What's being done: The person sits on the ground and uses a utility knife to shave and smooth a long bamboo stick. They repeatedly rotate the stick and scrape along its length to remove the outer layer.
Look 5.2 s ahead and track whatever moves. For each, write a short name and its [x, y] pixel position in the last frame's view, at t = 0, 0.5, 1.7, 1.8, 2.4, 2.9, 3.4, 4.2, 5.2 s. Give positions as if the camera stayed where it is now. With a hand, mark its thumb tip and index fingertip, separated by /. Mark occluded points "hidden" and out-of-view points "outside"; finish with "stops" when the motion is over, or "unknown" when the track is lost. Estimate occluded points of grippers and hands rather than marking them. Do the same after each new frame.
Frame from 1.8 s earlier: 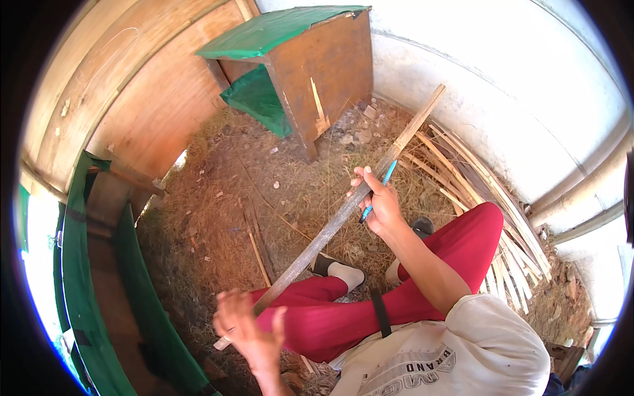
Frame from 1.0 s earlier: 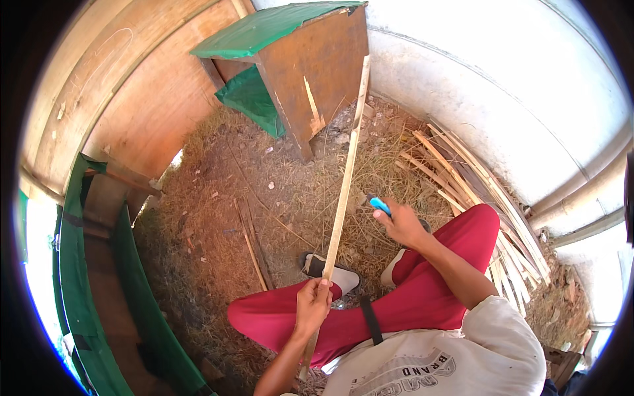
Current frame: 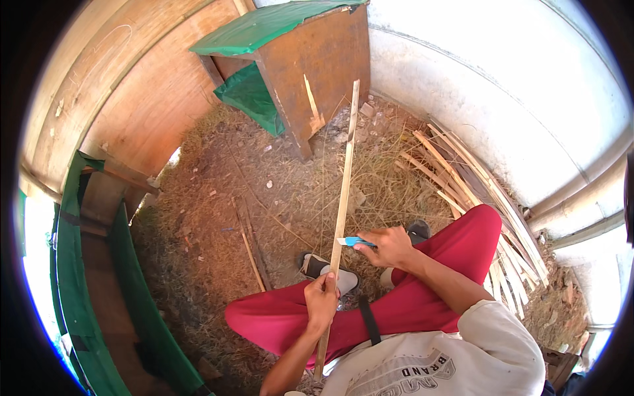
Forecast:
long flat bamboo strip: [341, 224] [345, 235] [352, 253] [350, 252] [338, 245] [354, 250] [352, 252] [336, 241] [342, 275]
blue utility knife: [358, 242] [366, 220] [396, 187] [398, 191] [389, 194] [389, 195] [392, 196] [374, 209] [371, 219]
left hand: [331, 273]/[340, 281] [330, 306]/[337, 313] [313, 360]/[313, 361] [313, 359]/[312, 359] [310, 350]/[310, 352] [306, 355]/[303, 356] [238, 306]/[223, 306] [328, 261]/[335, 277] [334, 291]/[340, 308]
right hand: [358, 249]/[361, 237] [364, 225]/[368, 215] [397, 187]/[400, 193] [397, 190]/[399, 196] [381, 196]/[378, 203] [372, 195]/[372, 204] [376, 194]/[379, 202] [377, 212]/[378, 209] [372, 219]/[378, 213]

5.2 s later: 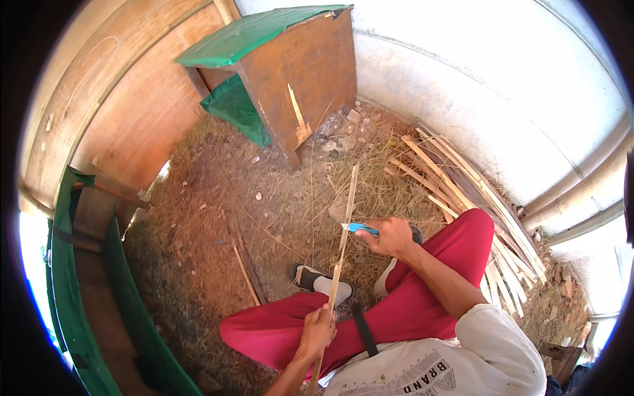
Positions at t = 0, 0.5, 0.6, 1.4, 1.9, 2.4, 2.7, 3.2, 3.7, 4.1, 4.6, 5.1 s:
long flat bamboo strip: [334, 287] [328, 307] [327, 314] [317, 279] [329, 265] [329, 263] [332, 268] [333, 281] [327, 284] [330, 287] [326, 317] [312, 329]
blue utility knife: [361, 229] [365, 205] [381, 194] [373, 206] [357, 227] [350, 237] [348, 238] [353, 231] [346, 235] [351, 231] [368, 213] [376, 205]
left hand: [326, 304]/[333, 320] [317, 342]/[325, 356] [312, 348]/[320, 362] [326, 307]/[328, 307] [319, 287]/[333, 297] [319, 283]/[333, 298] [325, 285]/[334, 300] [332, 302]/[330, 308] [326, 306]/[324, 314] [327, 310]/[325, 318] [319, 342]/[316, 350] [304, 355]/[302, 363]
right hand: [361, 230]/[368, 222] [368, 206]/[375, 204] [374, 200]/[383, 201] [371, 209]/[377, 212] [355, 229]/[357, 226] [350, 241]/[354, 236] [348, 244]/[352, 238] [351, 236]/[359, 231] [346, 240]/[355, 235] [349, 236]/[356, 230] [366, 215]/[374, 214] [376, 208]/[390, 211]

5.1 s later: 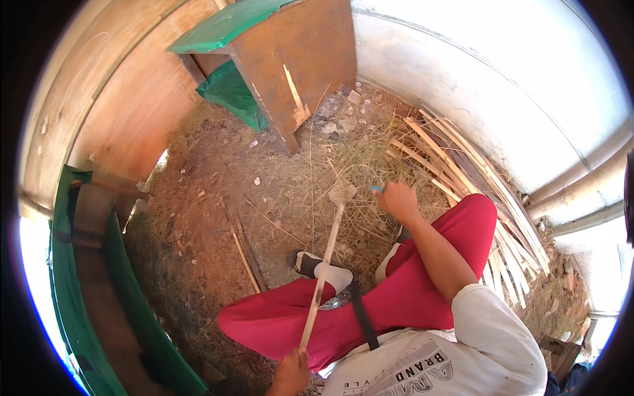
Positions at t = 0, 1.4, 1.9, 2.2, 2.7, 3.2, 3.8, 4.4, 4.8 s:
long flat bamboo strip: [311, 319] [340, 261] [343, 259] [343, 257] [327, 255] [327, 252] [333, 275] [306, 307] [308, 288]
blue utility knife: [377, 189] [372, 197] [370, 197] [372, 197] [366, 184] [348, 223] [360, 204] [384, 176] [373, 197]
left hand: [303, 347]/[301, 354] [273, 278]/[266, 279] [301, 292]/[286, 287] [340, 295]/[319, 279] [327, 289]/[326, 291] [314, 280]/[328, 295] [320, 304]/[329, 321] [307, 359]/[304, 350] [295, 329]/[308, 344]
right hand: [377, 192]/[392, 195] [356, 199]/[356, 209] [355, 200]/[355, 210] [355, 200]/[356, 210] [366, 189]/[365, 194] [348, 228]/[352, 221] [358, 208]/[365, 202] [380, 180]/[390, 187] [369, 184]/[362, 202]

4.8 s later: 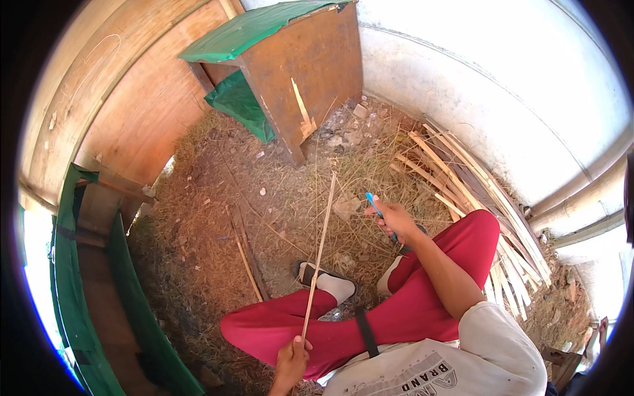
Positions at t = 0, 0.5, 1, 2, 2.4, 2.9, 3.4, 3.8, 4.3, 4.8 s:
long flat bamboo strip: [311, 297] [323, 263] [328, 251] [332, 225] [344, 218] [350, 213] [361, 209] [364, 211] [363, 197] [292, 208]
blue utility knife: [377, 210] [373, 212] [392, 198] [411, 196] [416, 193] [419, 195] [424, 196] [425, 196] [438, 188] [386, 193]
left hand: [297, 337]/[309, 351] [317, 304]/[319, 316] [328, 262]/[316, 262] [337, 231]/[339, 229] [334, 230]/[336, 227] [336, 225]/[336, 219] [330, 223]/[336, 219] [333, 226]/[338, 225] [304, 226]/[306, 219] [349, 201]/[340, 186]
right hand: [374, 198]/[367, 215] [359, 220]/[364, 230] [373, 198]/[374, 208] [397, 187]/[393, 199] [399, 188]/[395, 198] [402, 185]/[396, 202] [405, 188]/[399, 202] [408, 188]/[403, 199] [423, 178]/[417, 189] [371, 184]/[365, 198]

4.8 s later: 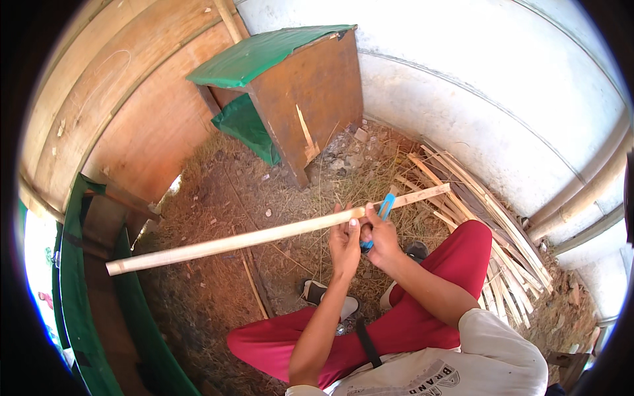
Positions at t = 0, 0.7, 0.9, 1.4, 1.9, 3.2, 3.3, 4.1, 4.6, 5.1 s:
long flat bamboo strip: [297, 228] [285, 175] [358, 202] [359, 236] [359, 238] [338, 240] [338, 238] [340, 257] [334, 252] [330, 252]
blue utility knife: [383, 212] [399, 208] [399, 209] [384, 215] [389, 213] [343, 267] [342, 266] [356, 232] [339, 277] [337, 272]
left hand: [350, 221]/[341, 207] [264, 226]/[263, 209] [293, 239]/[299, 229] [317, 285]/[316, 280] [317, 295]/[324, 306] [324, 302]/[329, 316] [323, 302]/[329, 316] [323, 326]/[326, 339] [322, 316]/[326, 329] [323, 315]/[326, 327]
right hand: [370, 204]/[364, 217] [380, 209]/[376, 214] [374, 210]/[369, 202] [364, 210]/[361, 215] [370, 207]/[366, 213] [346, 273]/[352, 265] [346, 272]/[352, 264] [355, 240]/[361, 234] [342, 283]/[345, 272] [340, 277]/[343, 267]

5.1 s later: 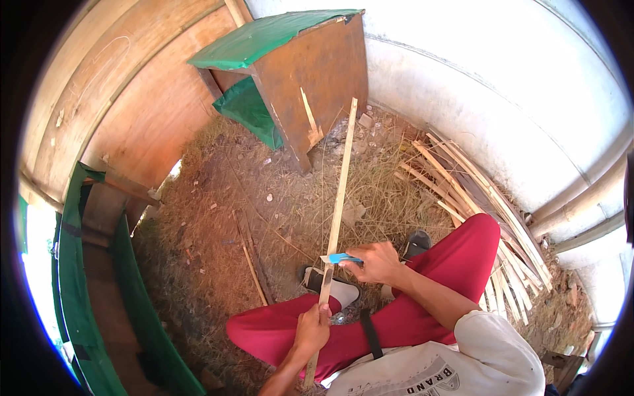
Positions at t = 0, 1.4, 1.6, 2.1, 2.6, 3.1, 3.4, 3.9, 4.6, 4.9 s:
long flat bamboo strip: [334, 238] [334, 276] [350, 290] [338, 288] [332, 242] [338, 230] [338, 235] [340, 273] [337, 281] [344, 292]
blue utility knife: [341, 258] [355, 213] [387, 182] [404, 151] [361, 226] [344, 254] [347, 247] [361, 211] [364, 185] [383, 166]
left hand: [325, 303]/[328, 315] [316, 359]/[317, 370] [313, 372]/[316, 381] [301, 379]/[305, 389] [320, 310]/[322, 320] [330, 296]/[330, 306] [332, 308]/[334, 320] [324, 350]/[325, 361] [314, 378]/[313, 375] [306, 379]/[307, 380]
right hand: [343, 264]/[347, 253] [357, 215]/[365, 213] [384, 187]/[392, 190] [402, 155]/[408, 163] [362, 233]/[373, 235] [347, 260]/[352, 249] [354, 246]/[360, 238] [361, 213]/[367, 209] [363, 187]/[370, 185] [380, 169]/[391, 167]

